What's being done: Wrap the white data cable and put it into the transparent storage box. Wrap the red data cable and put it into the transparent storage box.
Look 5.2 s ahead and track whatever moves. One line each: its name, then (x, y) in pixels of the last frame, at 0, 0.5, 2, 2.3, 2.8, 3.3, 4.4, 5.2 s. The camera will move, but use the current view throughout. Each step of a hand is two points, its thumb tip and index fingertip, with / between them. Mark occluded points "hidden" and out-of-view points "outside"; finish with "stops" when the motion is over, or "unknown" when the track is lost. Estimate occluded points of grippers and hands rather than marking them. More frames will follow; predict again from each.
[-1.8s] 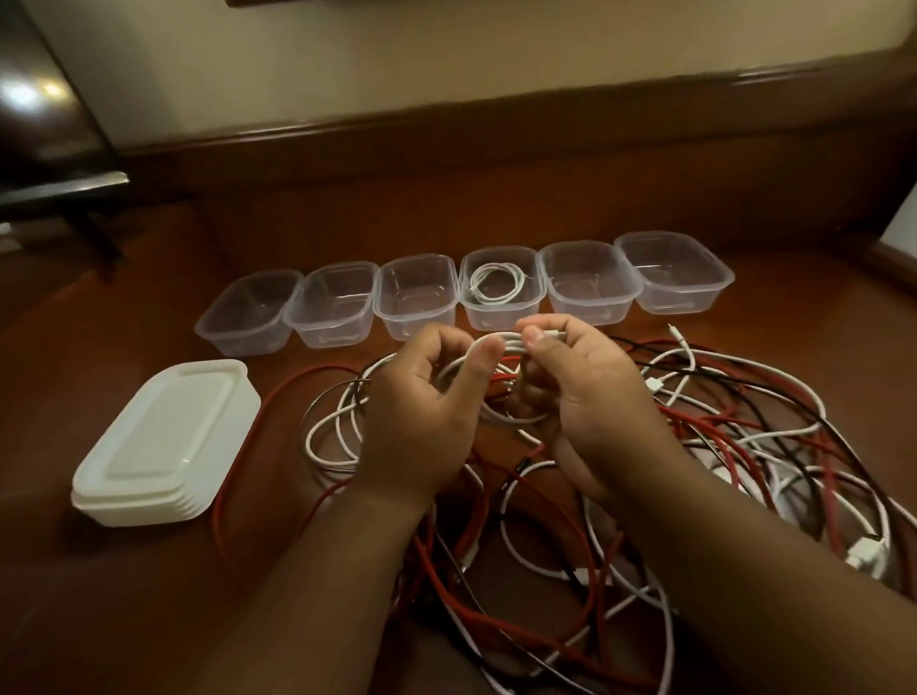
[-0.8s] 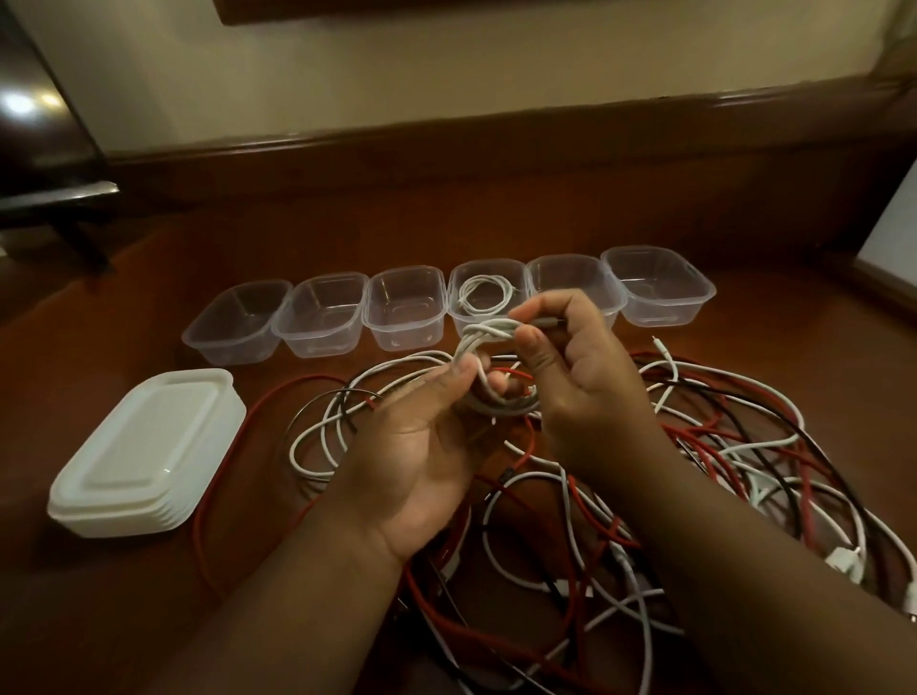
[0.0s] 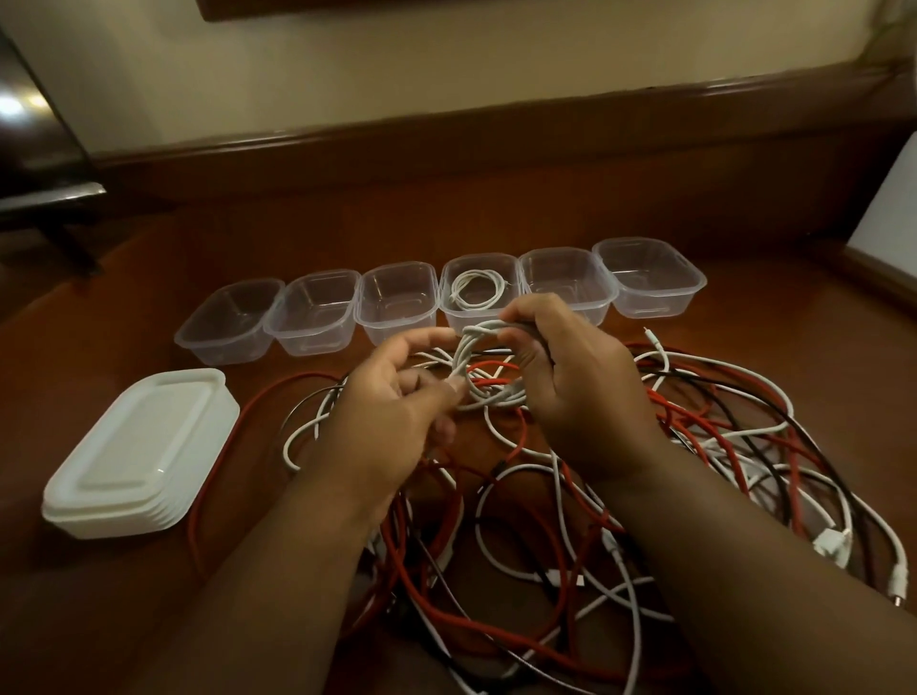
white data cable: (490, 361) (488, 338) (465, 350) (453, 325) (395, 265) (393, 290) (398, 317) (398, 317)
left hand: (457, 376)/(457, 332) (444, 340)/(434, 350) (447, 360)/(439, 299) (391, 303)/(399, 281) (390, 351)/(391, 315) (396, 359)/(391, 302) (390, 409)/(399, 439) (377, 189)/(361, 203)
right hand: (508, 331)/(500, 315) (523, 312)/(518, 303) (493, 351)/(493, 359) (476, 302)/(484, 329) (420, 250)/(429, 261) (402, 272)/(415, 275) (436, 556)/(452, 534) unknown

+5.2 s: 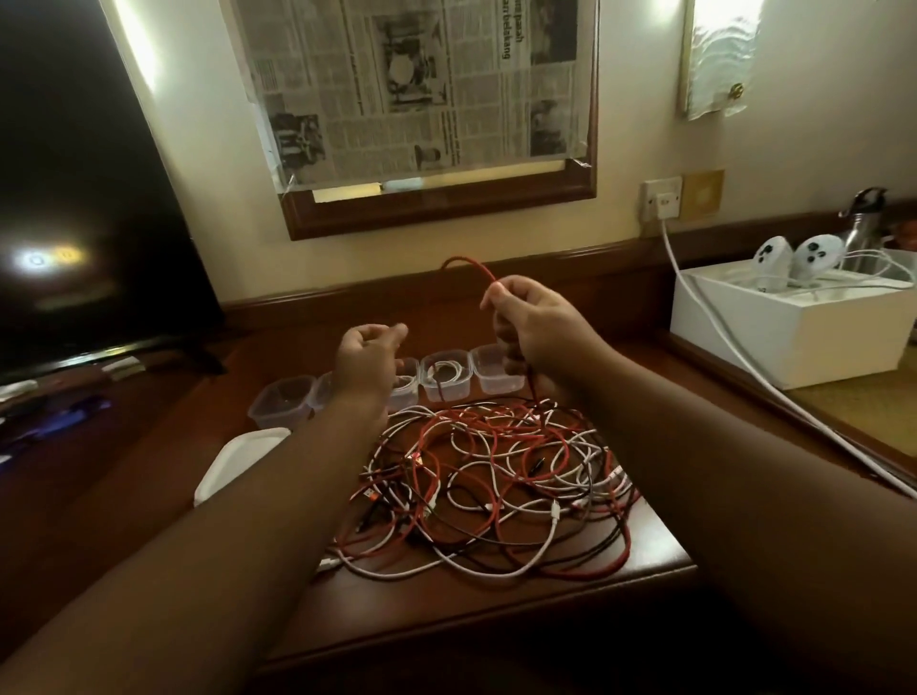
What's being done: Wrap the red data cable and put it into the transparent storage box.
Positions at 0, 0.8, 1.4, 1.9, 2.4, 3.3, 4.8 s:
red data cable: (487, 284) (495, 296) (469, 318) (483, 311) (562, 239) (500, 268) (545, 227)
left hand: (400, 326)/(392, 330) (519, 448)/(520, 435) (464, 301)/(478, 326) (456, 323)/(453, 310) (491, 393)/(495, 397) (454, 360)/(450, 370) (424, 338)/(430, 361)
right hand: (493, 289)/(478, 311) (519, 230)/(512, 233) (456, 384)/(469, 361) (471, 325)/(461, 347) (531, 246)/(517, 269) (500, 266)/(491, 297) (531, 239)/(517, 255)

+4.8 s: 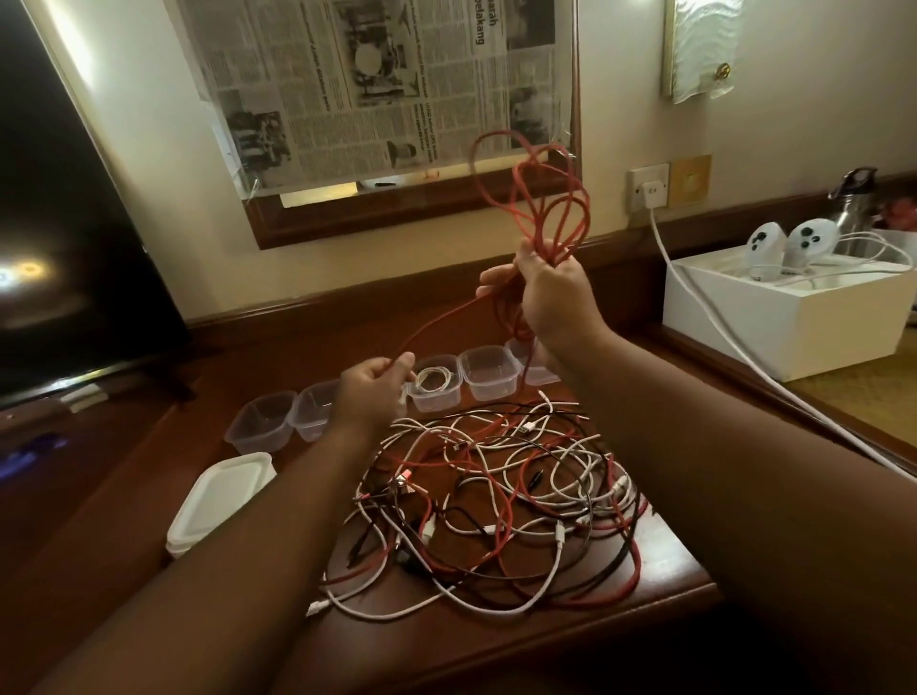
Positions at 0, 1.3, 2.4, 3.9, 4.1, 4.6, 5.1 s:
red data cable: (533, 229) (419, 313) (461, 270) (414, 390) (398, 415) (426, 418) (436, 367)
left hand: (408, 355)/(415, 379) (405, 281)/(418, 289) (332, 336)/(346, 351) (371, 353)/(389, 328) (350, 336)/(367, 313) (423, 360)/(436, 407) (416, 402)/(428, 425)
right hand: (519, 243)/(504, 261) (404, 375)/(417, 378) (483, 288)/(491, 308) (396, 411)/(411, 405) (388, 440)/(385, 489) (419, 364)/(444, 427) (465, 336)/(475, 380)

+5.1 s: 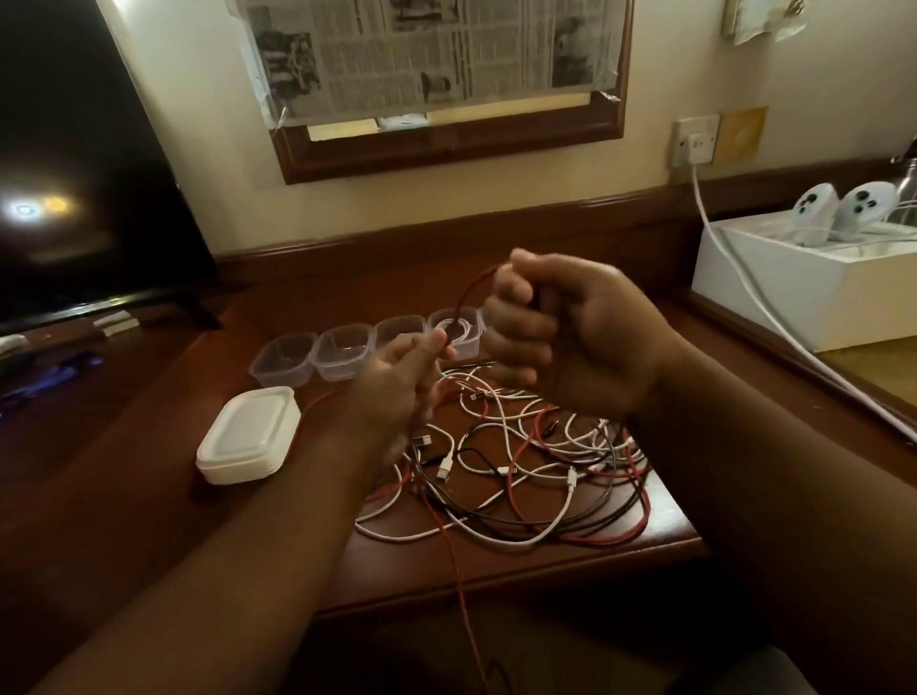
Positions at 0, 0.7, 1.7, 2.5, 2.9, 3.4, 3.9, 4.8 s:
red data cable: (470, 294) (465, 344) (512, 304) (523, 315) (509, 381) (539, 299) (500, 358) (510, 353)
left hand: (445, 333)/(455, 357) (448, 326)/(452, 347) (484, 388)/(509, 379) (494, 389)/(506, 385) (490, 341)/(474, 346) (502, 386)/(512, 396) (476, 337)/(463, 357) (467, 332)/(462, 341)
right hand: (504, 258)/(514, 301) (463, 305)/(482, 365) (521, 234)/(491, 278) (526, 227)/(496, 300) (491, 272)/(484, 400) (568, 220)/(513, 287) (477, 285)/(468, 385) (487, 273)/(473, 374)

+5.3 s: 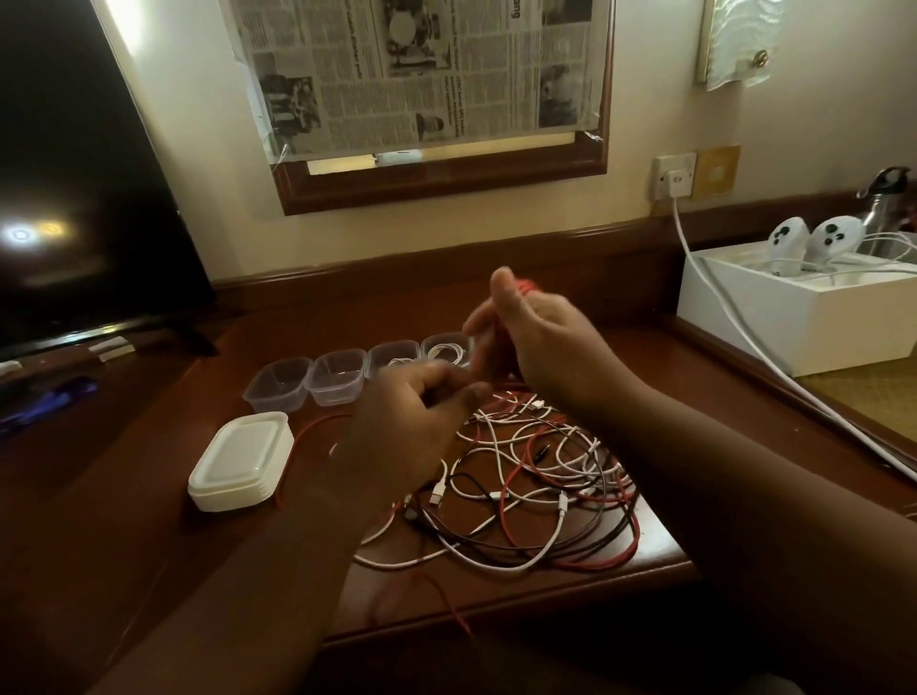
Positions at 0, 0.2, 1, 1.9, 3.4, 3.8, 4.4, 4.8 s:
red data cable: (510, 330) (499, 381) (499, 353) (501, 382) (506, 399) (516, 328) (506, 418) (538, 323)
left hand: (489, 387)/(489, 393) (479, 365)/(449, 363) (496, 396)/(482, 381) (475, 347)/(462, 358) (469, 347)/(463, 348) (508, 399)/(524, 418) (472, 358)/(464, 368) (502, 404)/(503, 400)
right hand: (503, 266)/(467, 333) (474, 300)/(467, 413) (497, 282)/(457, 353) (496, 290)/(462, 391) (491, 295)/(469, 420) (575, 233)/(465, 305) (477, 311)/(471, 445) (576, 240)/(489, 312)

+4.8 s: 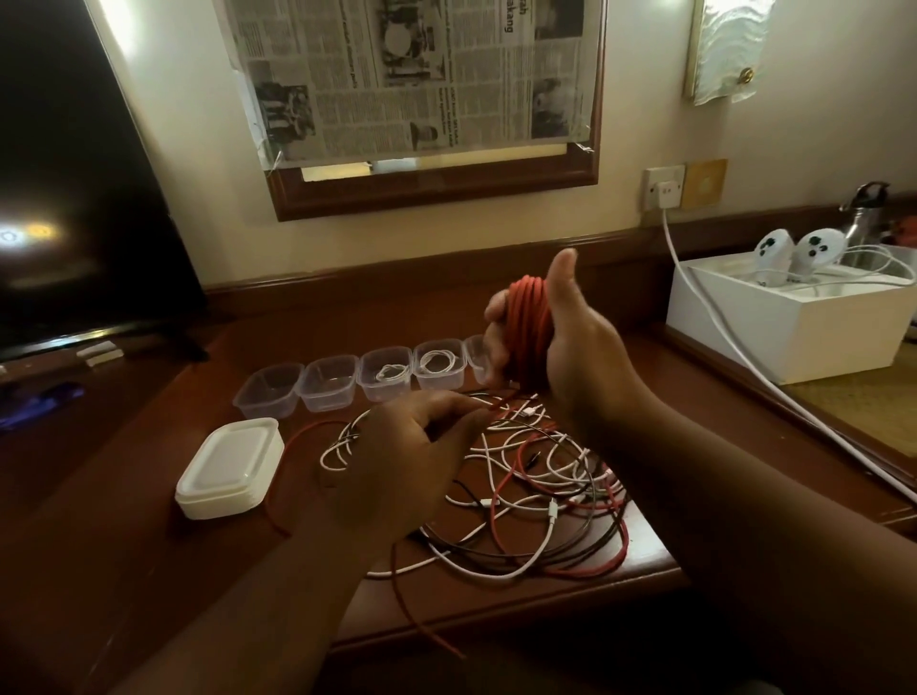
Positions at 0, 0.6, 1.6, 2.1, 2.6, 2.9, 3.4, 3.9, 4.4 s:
red data cable: (527, 332) (495, 412) (518, 358) (512, 460) (437, 402) (451, 410) (473, 376) (494, 378) (492, 387)
left hand: (492, 412)/(493, 408) (485, 393)/(469, 379) (467, 433)/(462, 448) (471, 386)/(517, 386) (374, 353)/(420, 367) (392, 364)/(424, 360) (452, 346)/(460, 336) (454, 358)/(463, 354) (467, 385)/(491, 374)
right hand: (564, 252)/(479, 321) (481, 321)/(434, 426) (511, 295)/(513, 352) (468, 386)/(472, 462) (449, 374)/(412, 403) (458, 351)/(431, 385) (466, 328)/(454, 350) (487, 334)/(484, 357) (492, 347)/(492, 365)

